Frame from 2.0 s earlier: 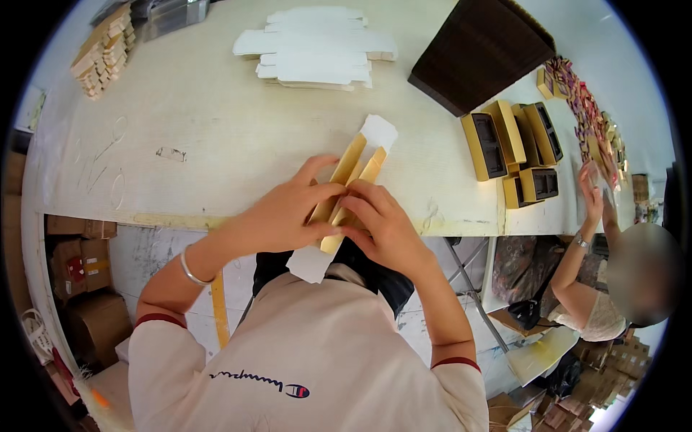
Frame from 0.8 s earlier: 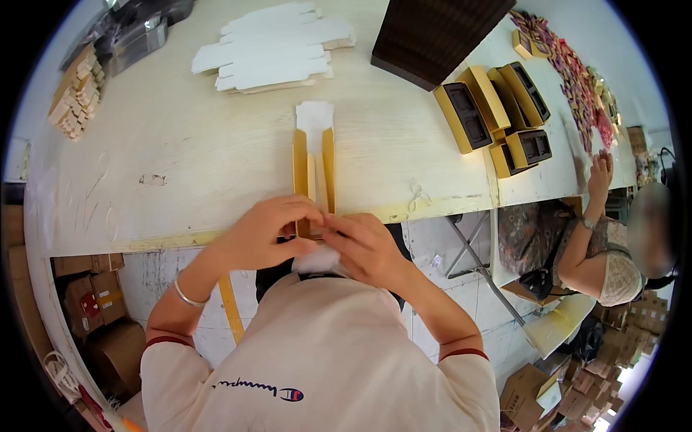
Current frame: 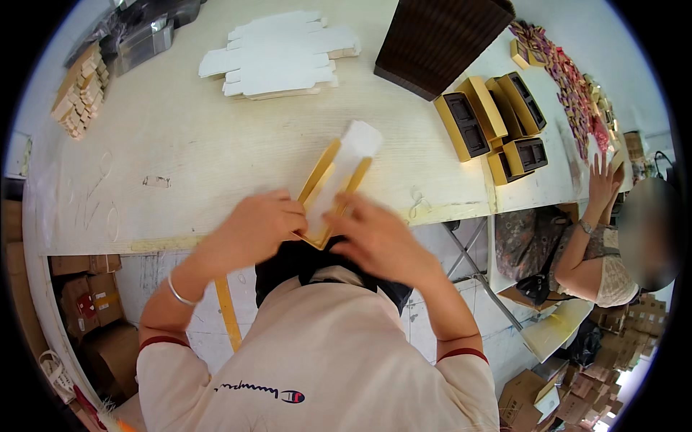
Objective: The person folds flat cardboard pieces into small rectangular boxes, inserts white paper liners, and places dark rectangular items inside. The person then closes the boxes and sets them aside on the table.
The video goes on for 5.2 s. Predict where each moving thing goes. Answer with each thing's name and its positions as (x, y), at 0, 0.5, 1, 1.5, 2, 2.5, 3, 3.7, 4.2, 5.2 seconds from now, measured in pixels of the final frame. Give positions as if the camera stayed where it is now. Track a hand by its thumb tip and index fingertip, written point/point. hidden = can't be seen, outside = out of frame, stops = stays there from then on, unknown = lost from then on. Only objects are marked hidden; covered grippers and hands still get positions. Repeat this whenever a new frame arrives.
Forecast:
gold and white cardboard box: (334, 189) (308, 181) (305, 171) (308, 173) (299, 164) (305, 161) (311, 196) (314, 161) (313, 169) (327, 201)
dark brown plastic tray insert: hidden hidden hidden hidden hidden hidden hidden outside outside (327, 199)
left hand: (293, 237)/(298, 228) (309, 238)/(306, 217) (310, 219)/(305, 211) (313, 224)/(311, 211) (303, 207)/(305, 178) (303, 209)/(306, 201) (298, 234)/(309, 167) (300, 175)/(283, 132) (305, 178)/(289, 128) (315, 224)/(326, 157)
right hand: (346, 241)/(333, 214) (356, 221)/(334, 201) (320, 221)/(324, 211) (328, 239)/(323, 211) (320, 211)/(318, 182) (326, 211)/(317, 201) (346, 193)/(329, 186) (475, 1)/outside outside (359, 215)/(343, 191)

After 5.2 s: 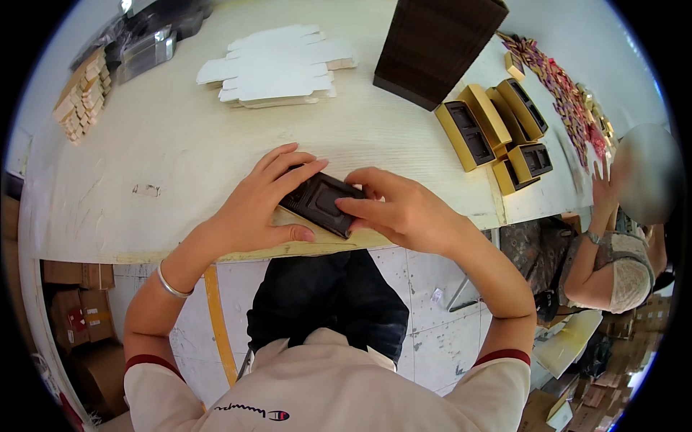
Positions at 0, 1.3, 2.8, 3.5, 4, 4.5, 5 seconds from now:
gold and white cardboard box: (323, 205) (525, 149) (522, 141) stops
dark brown plastic tray insert: (323, 201) (531, 141) (529, 135) stops
gold and white cardboard box: (277, 64) (277, 64) (293, 187) (301, 220) (298, 224) (298, 219) (305, 208)
left hand: (311, 241)/(323, 167) (277, 214)/(279, 158) (292, 251)/(288, 234) (267, 234)/(265, 216) (274, 199)/(290, 177) (275, 211)/(284, 193) (296, 253)/(289, 219)
right hand: (360, 230)/(341, 203) (540, 181)/(544, 151) (329, 250)/(322, 231) (298, 283)/(275, 229) (332, 253)/(328, 232) (315, 254)/(309, 244) (314, 248)/(304, 234)

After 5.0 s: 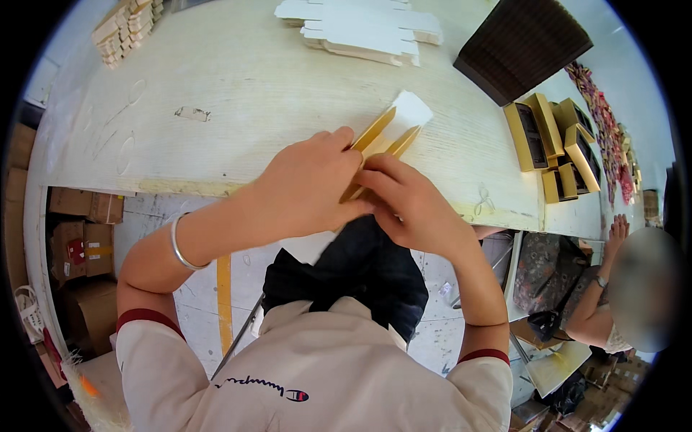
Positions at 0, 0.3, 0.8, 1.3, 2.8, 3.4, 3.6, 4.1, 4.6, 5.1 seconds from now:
gold and white cardboard box: (362, 167) (367, 180) (382, 167) (380, 159) (391, 153) (354, 169) (351, 172) (348, 152) (357, 148) (358, 142)
left hand: (352, 210)/(350, 173) (329, 237)/(345, 198) (361, 218)/(358, 200) (373, 205)/(363, 200) (348, 202)/(348, 192) (318, 224)/(329, 201) (323, 221)/(327, 200) (343, 205)/(347, 198) (350, 194)/(353, 158) (350, 202)/(342, 190)
right hand: (373, 209)/(368, 191) (375, 230)/(387, 200) (379, 212)/(392, 206) (399, 238)/(387, 197) (398, 199)/(396, 181) (401, 212)/(383, 183) (379, 223)/(375, 201) (393, 229)/(375, 200) (366, 195)/(379, 166) (369, 200)/(370, 194)

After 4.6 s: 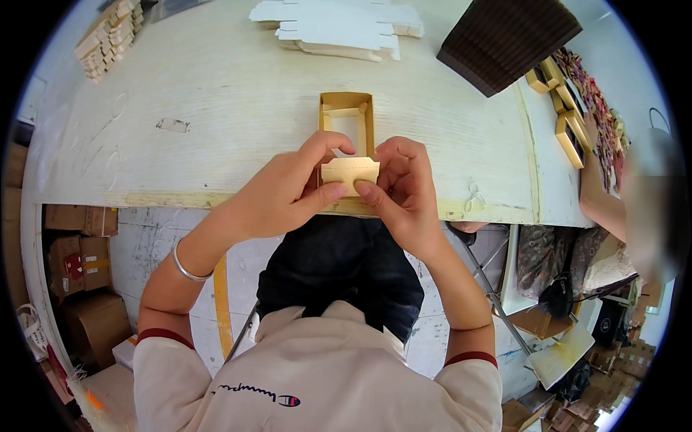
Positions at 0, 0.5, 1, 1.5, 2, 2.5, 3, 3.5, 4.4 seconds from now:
gold and white cardboard box: (347, 144) (348, 137) (356, 147) (364, 146) (366, 149) (370, 148) (403, 159) (404, 162) (390, 148)
dark brown plastic tray insert: hidden hidden hidden outside outside (489, 83) (403, 158) (399, 164) (387, 150)
left hand: (342, 190)/(344, 153) (343, 199)/(334, 188) (323, 124)/(345, 102) (313, 156)/(325, 116) (323, 184)/(334, 121) (328, 181)/(342, 112) (357, 190)/(382, 129) (384, 219)/(394, 126) (385, 210)/(412, 152)
right hand: (358, 190)/(370, 160) (362, 195)/(362, 189) (368, 201)/(378, 187) (387, 175)/(398, 150) (549, 27)/(553, 29) (544, 66)/(516, 74) (424, 145)/(433, 115) (415, 223)/(422, 180) (431, 196)/(416, 167)

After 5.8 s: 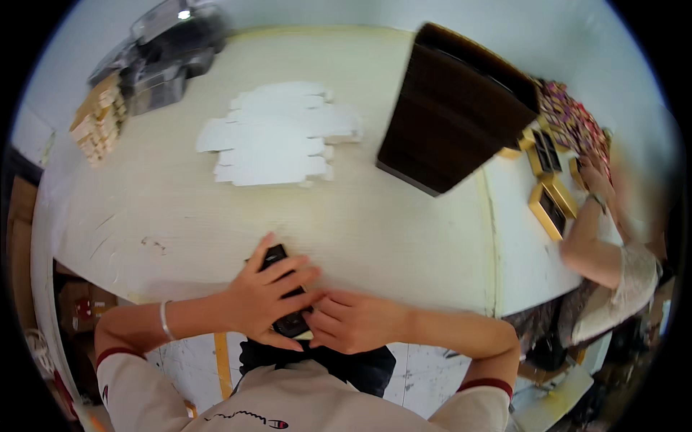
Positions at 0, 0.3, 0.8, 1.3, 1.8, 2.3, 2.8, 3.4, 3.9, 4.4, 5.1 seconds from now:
gold and white cardboard box: (283, 294) (278, 291) (484, 237) (507, 190) (501, 194) stops
dark brown plastic tray insert: (283, 292) (279, 290) (494, 231) (513, 186) (508, 192) stops
gold and white cardboard box: (277, 132) (277, 132) (277, 132) (277, 132) (277, 125) (270, 123) (284, 248) (294, 283) (289, 278) (278, 308) (275, 302)
left hand: (301, 338)/(316, 296) (297, 313)/(315, 277) unknown
right hand: (322, 332)/(325, 321) (315, 338)/(319, 309) (496, 275)/(510, 251) (513, 218)/(520, 198) (490, 246)/(501, 227) (413, 292)/(423, 272) (365, 355)/(378, 349) (330, 329)/(323, 318) (311, 313)/(313, 308) (329, 340)/(316, 333) (294, 324)/(293, 317)

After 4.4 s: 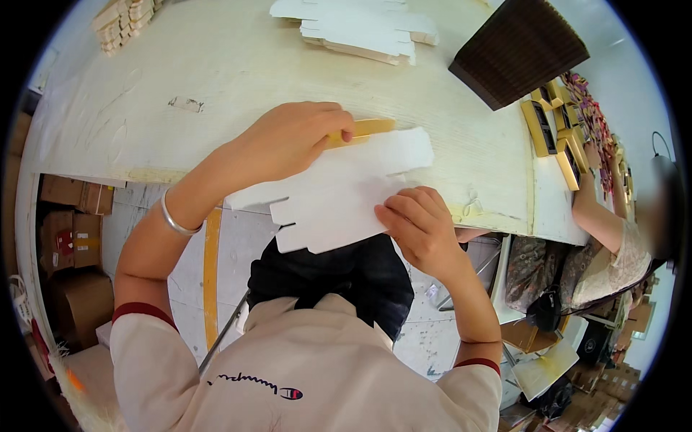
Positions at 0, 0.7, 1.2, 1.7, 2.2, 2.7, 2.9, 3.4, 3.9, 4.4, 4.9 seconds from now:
gold and white cardboard box: (337, 181) (337, 169) (362, 156) (387, 159) (394, 147) (398, 139) (397, 136) (398, 144) (343, 149) (356, 154) (349, 151)
left hand: (326, 138)/(335, 139) (322, 181)/(324, 165) (347, 191)/(346, 154) (346, 215)/(356, 191) (374, 195)/(375, 184) (387, 180)/(381, 166) (380, 171)/(379, 140) (352, 194)/(348, 184) (325, 210)/(339, 190) (331, 218)/(333, 201) (337, 210)/(335, 210)
right hand: (387, 229)/(379, 213) (353, 204)/(355, 192) (360, 215)/(358, 192) (371, 204)/(389, 192) (388, 207)/(383, 171) (389, 186)/(401, 167) (388, 187)/(400, 163) (379, 215)/(378, 193) (369, 225)/(361, 198) (364, 220)/(368, 202) (374, 237)/(359, 202)

